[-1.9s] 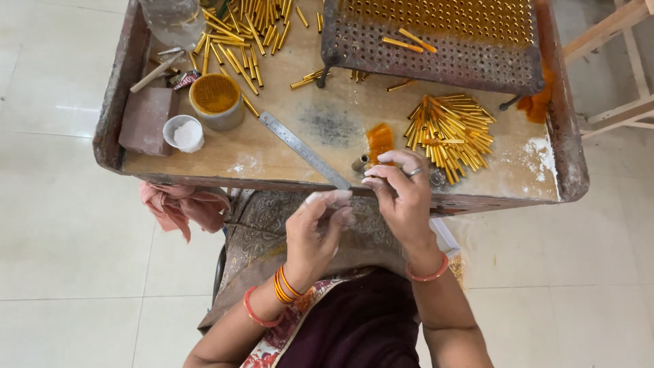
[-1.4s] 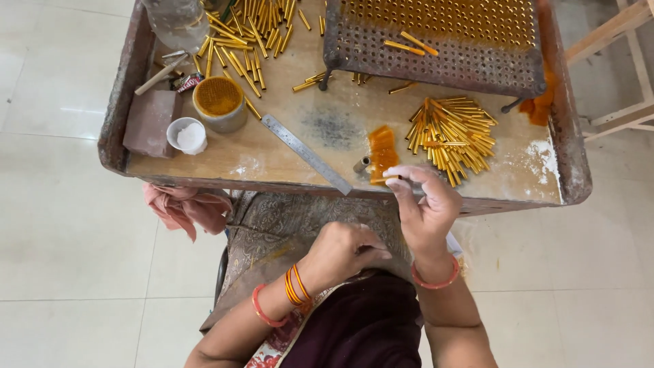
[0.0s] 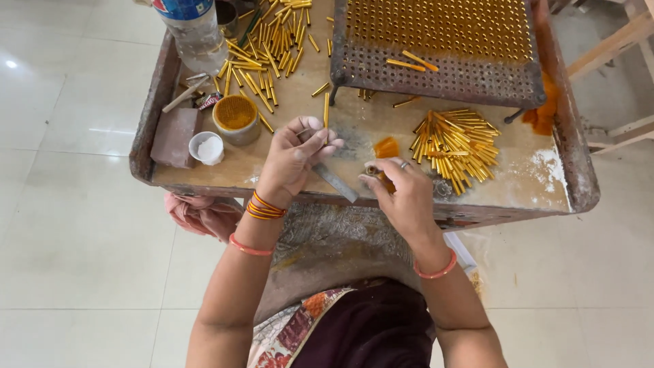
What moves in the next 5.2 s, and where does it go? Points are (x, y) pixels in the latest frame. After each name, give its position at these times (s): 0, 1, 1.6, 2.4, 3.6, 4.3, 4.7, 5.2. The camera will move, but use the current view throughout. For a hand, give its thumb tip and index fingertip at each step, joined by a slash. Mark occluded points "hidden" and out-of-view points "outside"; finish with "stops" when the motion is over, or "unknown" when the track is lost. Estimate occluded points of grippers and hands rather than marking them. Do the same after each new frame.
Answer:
gold ferrule tube with orange bristles: hidden hidden (357, 239) (399, 227) (362, 233) (354, 229) (355, 234) (365, 236)
left hand: (320, 134)/(318, 127) (336, 161)/(335, 155) (372, 206)/(392, 212) (376, 236)/(371, 228) (352, 223)/(352, 223) (317, 223)/(318, 212) (356, 241)/(362, 239) (365, 244)/(367, 240)
right hand: (363, 181)/(373, 169) (361, 186)/(373, 171) (380, 231)/(382, 226) (416, 227)/(416, 222) (365, 247)/(359, 226) (358, 241)/(354, 227) (371, 233)/(373, 224) (370, 230)/(371, 229)

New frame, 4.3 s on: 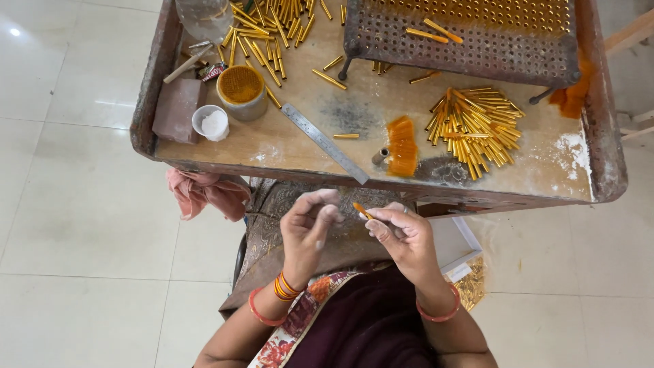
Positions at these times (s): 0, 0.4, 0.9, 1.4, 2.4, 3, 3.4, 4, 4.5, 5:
gold ferrule tube with orange bristles: (366, 214) (367, 219) (377, 221) (374, 226) (371, 225) (387, 227) (452, 183) (429, 189) (402, 156) hidden
small grey metal cylinder mould: (380, 156) (380, 156) (380, 156) (380, 156) (380, 156) (380, 156) (380, 156) (380, 156) (380, 156) (401, 158)
left hand: (327, 205)/(329, 193) (367, 226)/(374, 224) (377, 230)/(379, 225) (375, 231)/(382, 217) (370, 228)/(373, 227) (378, 233)/(377, 228) (400, 224)/(400, 190) (393, 212)/(396, 188) (391, 222)/(385, 218) (363, 136)/(361, 121)
right hand: (369, 225)/(366, 212) (384, 218)/(387, 209) (383, 216)/(385, 214) (384, 208)/(383, 210) (419, 196)/(418, 194) (389, 231)/(396, 222) (456, 180)/(466, 179) (446, 182)/(442, 179) (407, 156)/(417, 146) (391, 162)/(401, 147)

